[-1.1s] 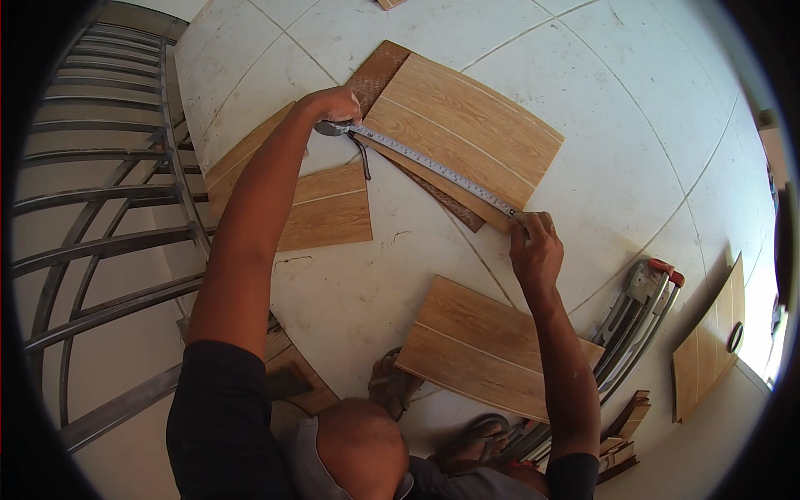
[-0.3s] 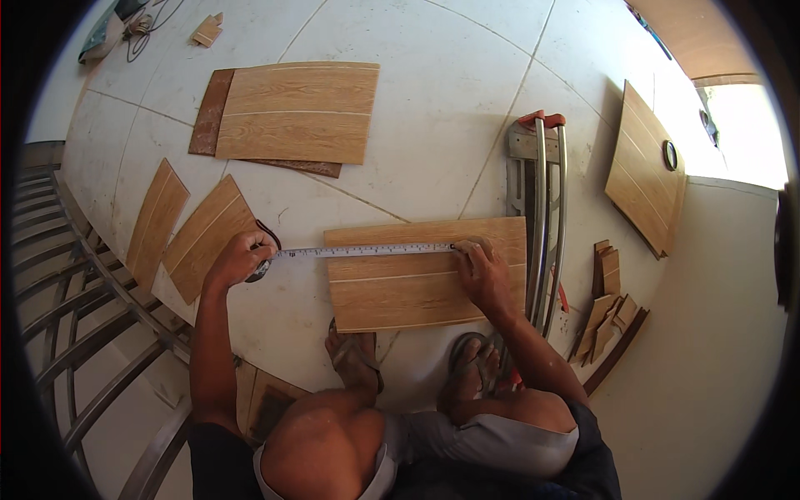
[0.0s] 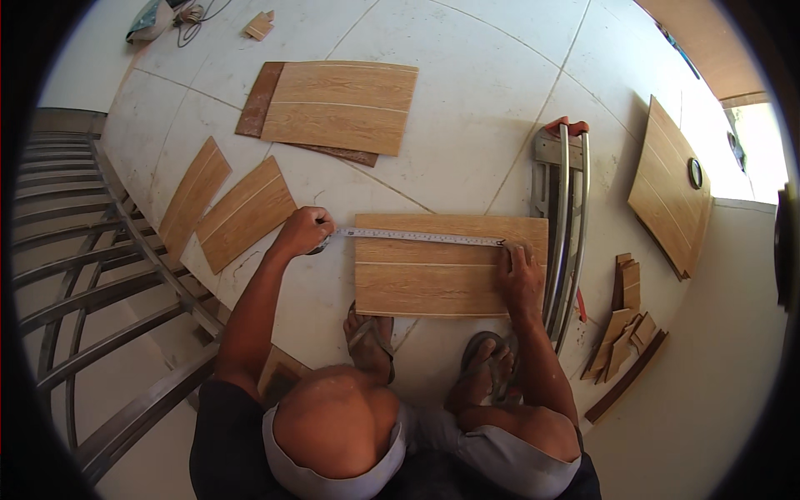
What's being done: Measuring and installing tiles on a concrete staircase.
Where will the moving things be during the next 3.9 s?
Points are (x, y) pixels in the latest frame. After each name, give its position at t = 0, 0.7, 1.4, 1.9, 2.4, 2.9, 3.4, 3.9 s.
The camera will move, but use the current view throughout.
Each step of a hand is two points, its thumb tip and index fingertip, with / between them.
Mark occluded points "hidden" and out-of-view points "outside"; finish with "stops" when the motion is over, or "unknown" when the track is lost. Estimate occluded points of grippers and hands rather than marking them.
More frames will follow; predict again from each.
silver tape measure: (318, 242) (339, 233) (337, 229) (335, 226) (330, 256) (338, 279) (356, 259) (341, 370)
left hand: (332, 228)/(330, 230) (355, 218)/(354, 218) (350, 215)/(345, 215) (350, 214)/(344, 214) (341, 236)/(342, 237) (348, 256)/(351, 255) (365, 241)/(358, 235) (348, 339)/(351, 351)
right hand: (506, 254)/(509, 247) (524, 237)/(530, 228) (525, 233)/(527, 223) (523, 233)/(528, 226) (495, 284)/(497, 284) (480, 303)/(470, 301) (492, 293)/(480, 300) (549, 321)/(542, 329)

